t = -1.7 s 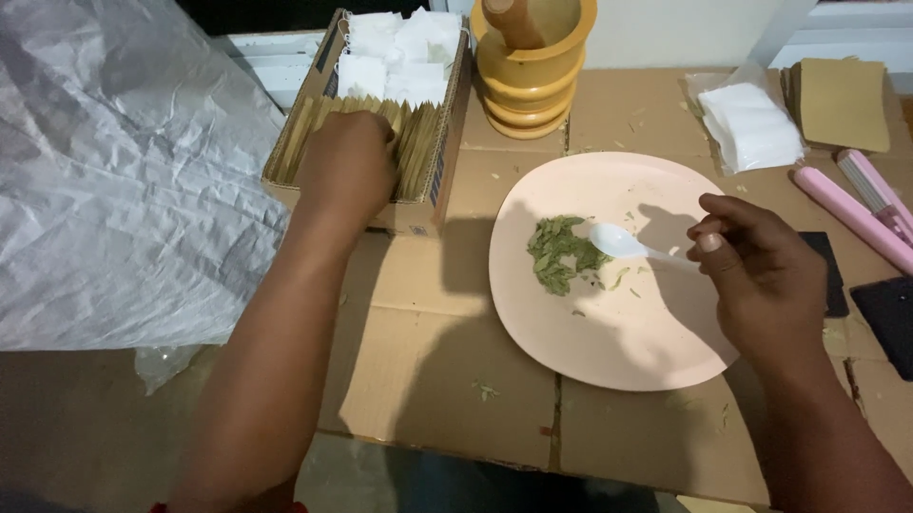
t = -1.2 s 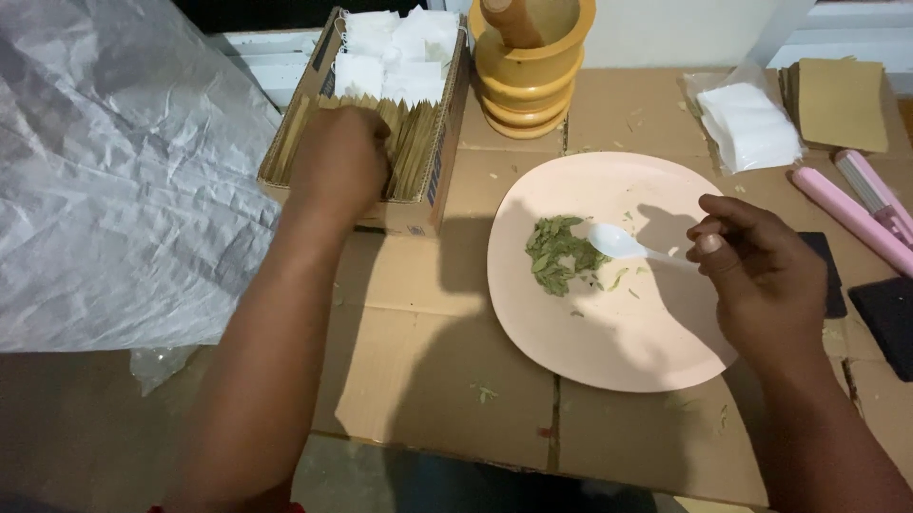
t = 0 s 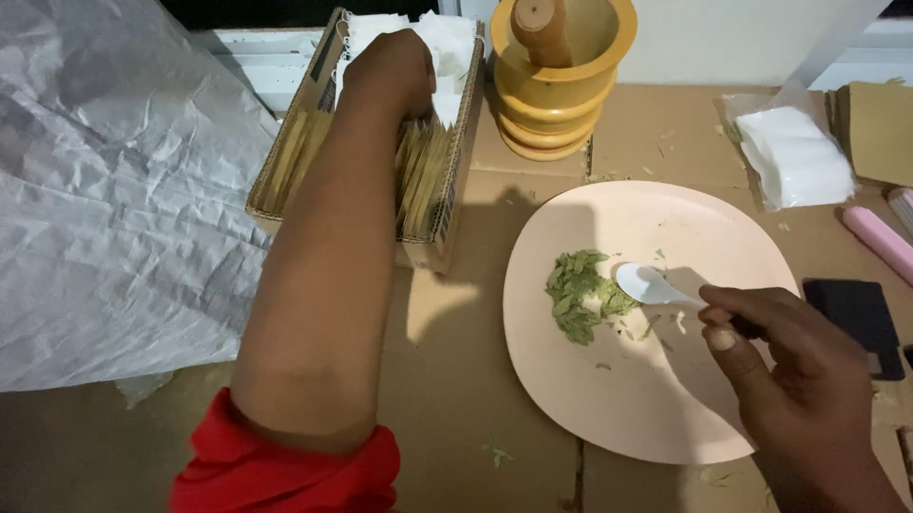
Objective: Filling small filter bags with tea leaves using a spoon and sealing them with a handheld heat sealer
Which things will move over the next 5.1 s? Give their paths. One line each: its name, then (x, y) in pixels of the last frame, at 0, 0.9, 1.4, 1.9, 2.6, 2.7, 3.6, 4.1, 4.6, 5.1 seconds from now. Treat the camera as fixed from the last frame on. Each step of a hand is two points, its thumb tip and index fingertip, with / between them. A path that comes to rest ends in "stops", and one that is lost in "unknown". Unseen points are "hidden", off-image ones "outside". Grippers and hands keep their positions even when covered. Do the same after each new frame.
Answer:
white drawstring filter bag with tea leaves: hidden hidden hidden (413, 23) (631, 279) (658, 299) (695, 290) (667, 287) stops
left hand: (409, 103)/(425, 102) (402, 96)/(428, 95) (409, 65)/(409, 65) outside (608, 259)/(621, 235) (633, 285)/(653, 267) (677, 311)/(675, 271) (644, 278)/(646, 270) (647, 284)/(644, 281) (649, 287)/(639, 272)
right hand: (714, 326)/(707, 296) (723, 320)/(710, 294) (722, 323)/(712, 293) (743, 310)/(734, 285) (762, 319)/(769, 283) (737, 332)/(761, 285) (702, 320)/(731, 266) (827, 289)/(844, 256) outside (901, 406)/outside

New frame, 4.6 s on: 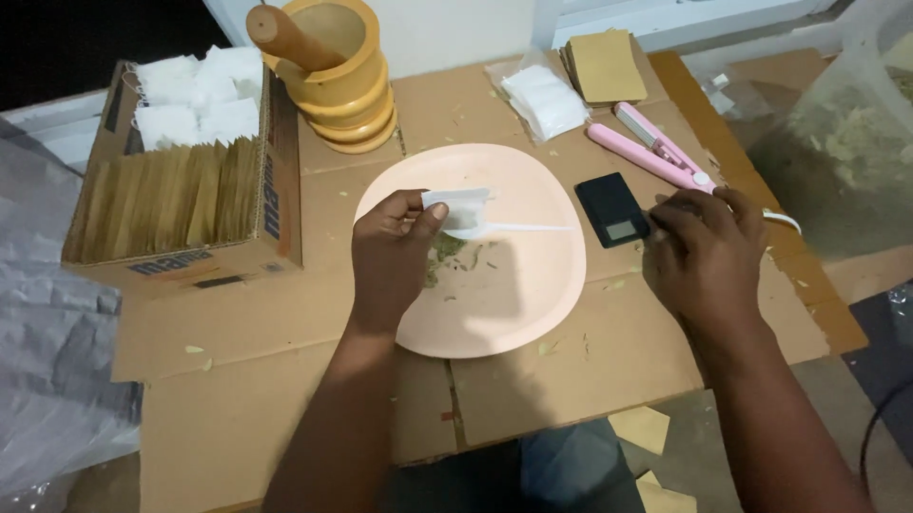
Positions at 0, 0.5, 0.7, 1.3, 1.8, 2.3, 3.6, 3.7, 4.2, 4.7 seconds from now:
white drawstring filter bag with tea leaves: (458, 209) (459, 212) (459, 212) (467, 213) (466, 212) (474, 224) (477, 224) (486, 219) (667, 142) (614, 182)
left hand: (439, 208)/(441, 209) (440, 210)/(437, 204) (439, 210)/(439, 208) (446, 216)/(446, 209) (447, 208)/(451, 204) (458, 218)/(456, 213) stops
right hand: (665, 230)/(652, 209) (641, 243)/(640, 218) (645, 246)/(643, 210) (559, 211)/(558, 172) (482, 189)/(476, 162) (495, 197)/(490, 168) (494, 206)/(490, 175) (504, 201)/(497, 177) (701, 119)/(704, 94) (626, 151)/(606, 147)

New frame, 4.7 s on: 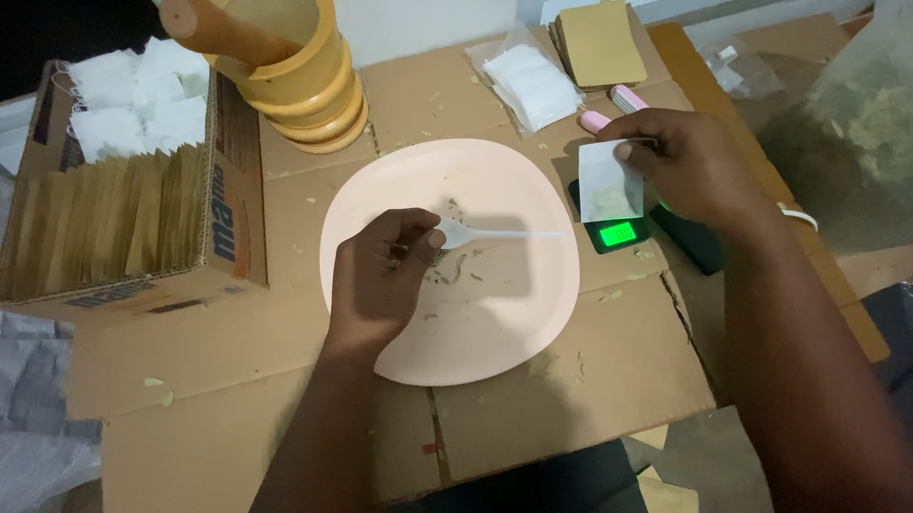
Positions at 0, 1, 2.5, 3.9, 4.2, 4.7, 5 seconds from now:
right hand: (623, 146)/(601, 142) (680, 120)/(675, 96) (692, 113)/(684, 92) (689, 117)/(681, 95) (689, 120)/(681, 97) (615, 134)/(598, 134) (600, 146)/(586, 140)

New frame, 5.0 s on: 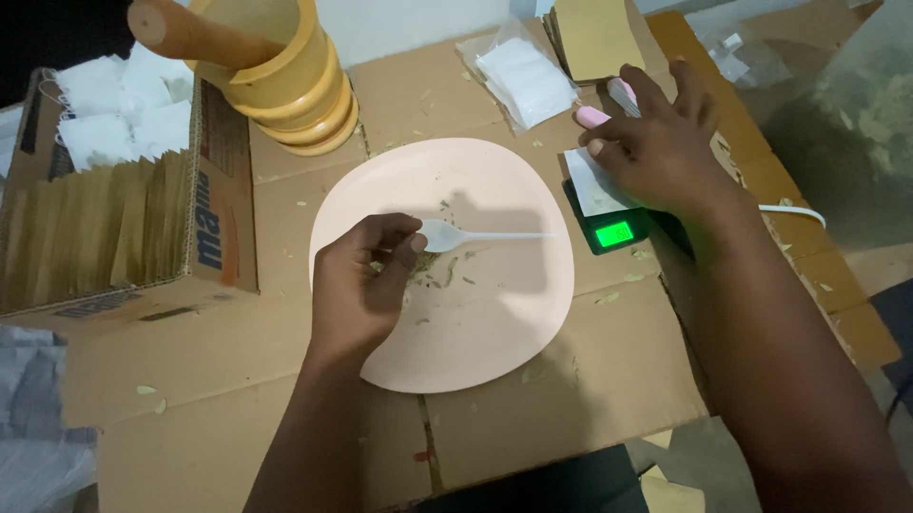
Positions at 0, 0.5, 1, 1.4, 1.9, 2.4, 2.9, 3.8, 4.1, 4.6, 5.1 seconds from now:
white plastic spoon: (485, 237) (485, 237) (477, 237) (471, 238) (464, 238) (477, 184) (466, 200) (460, 187) (453, 206) stops
white drawstring filter bag with tea leaves: (596, 182) (599, 168) (381, 229) (394, 235) (375, 235) (365, 235) (379, 240) (388, 213) (394, 222) (403, 217) (403, 220)
left hand: (415, 240)/(420, 230) (396, 229)/(398, 217) (393, 235)/(375, 203) (387, 223)/(383, 216) (339, 214)/(353, 221) (332, 209)/(356, 221) (353, 223)/(343, 259) (361, 236)/(346, 196) (360, 230)/(356, 198) (371, 237)/(366, 197) (366, 236)/(360, 200)
right hand: (593, 142)/(580, 136) (620, 132)/(618, 132) (391, 189)/(388, 198) (410, 210)/(397, 205) (476, 250)/(462, 226) (501, 199)/(492, 177) (486, 200)/(475, 181) (496, 186)/(478, 175) (480, 204)/(464, 193) (475, 212)/(462, 194) (481, 207)/(456, 192)

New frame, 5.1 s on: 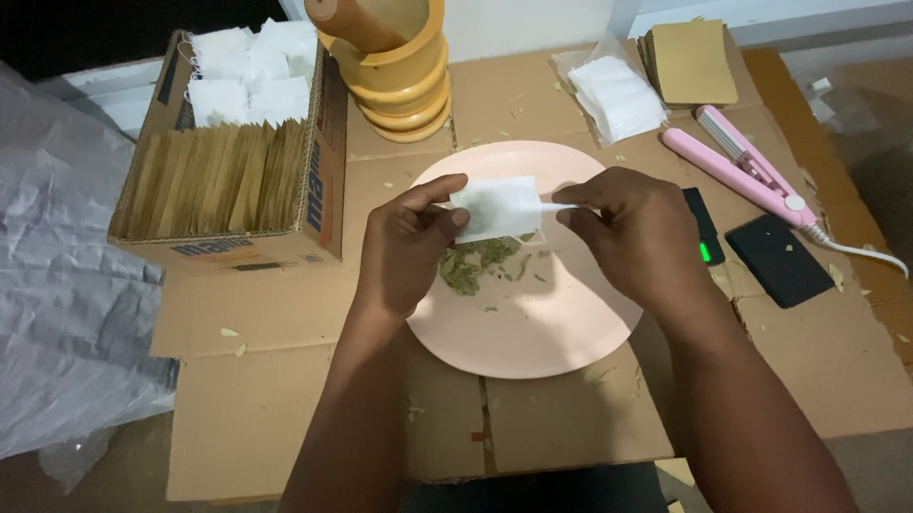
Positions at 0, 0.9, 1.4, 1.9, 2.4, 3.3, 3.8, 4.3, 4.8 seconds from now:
white plastic spoon: (546, 208) (548, 200) (542, 207) (537, 214) (538, 211) (569, 194) (567, 197) (562, 197) (554, 201)
white drawstring filter bag with tea leaves: (495, 209) (489, 201) (488, 213) (484, 221) (480, 220) (483, 225) stops
left hand: (458, 219)/(457, 185) (448, 216)/(451, 184) (500, 255)/(473, 161) (487, 252)/(477, 183) (475, 251)/(473, 186) (491, 250)/(480, 196) (494, 245)/(481, 194) (487, 248)/(481, 182) (484, 256)/(484, 183)
right hand: (578, 205)/(558, 188) (581, 206)/(569, 187) (581, 210)/(563, 192) (578, 217)/(558, 198) (575, 209)/(558, 187) (575, 174)/(575, 159) (578, 171)/(579, 162) (572, 171)/(569, 163) (571, 172)/(562, 169)

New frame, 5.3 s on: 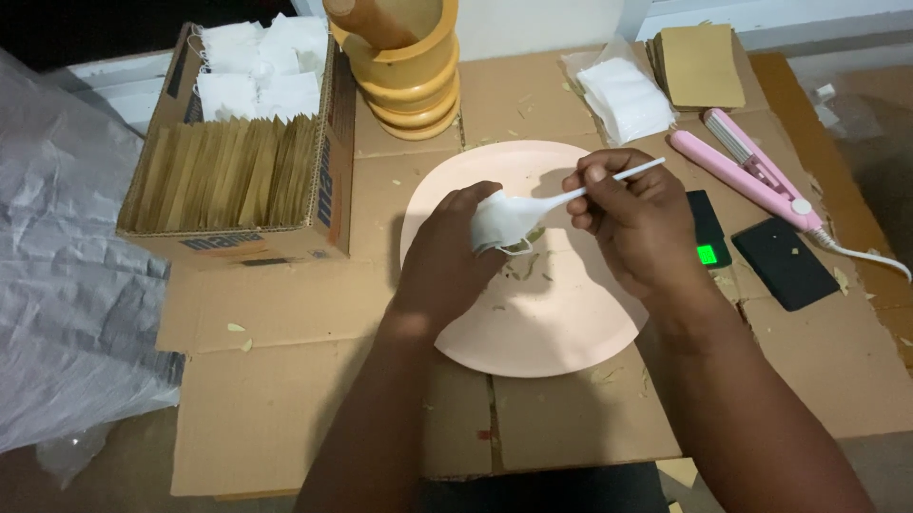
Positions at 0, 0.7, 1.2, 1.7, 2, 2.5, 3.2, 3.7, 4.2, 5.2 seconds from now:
white plastic spoon: (569, 195) (560, 199) (549, 208) (559, 198) (577, 190) (586, 181) (543, 229) stops
white drawstring filter bag with tea leaves: (498, 221) (498, 224) (499, 232) (490, 223) (486, 220) (453, 197) (424, 200) (481, 214) (526, 202) (519, 194)
left hand: (496, 248)/(491, 183) (492, 255)/(492, 181) (498, 264)/(500, 188) (493, 249)/(490, 178) (492, 249)/(489, 176) (474, 222)/(453, 166) (459, 204)/(436, 151) (523, 232)/(471, 170) (501, 212)/(506, 167) (482, 200)/(496, 181)
right hand: (590, 167)/(580, 163) (591, 170)/(579, 169) (564, 184)/(556, 182) (589, 171)/(578, 170) (603, 164)/(590, 164) (614, 156)/(608, 149) (573, 191)/(608, 144) (494, 255)/(508, 209) (561, 188)/(557, 186) (579, 183)/(585, 147)

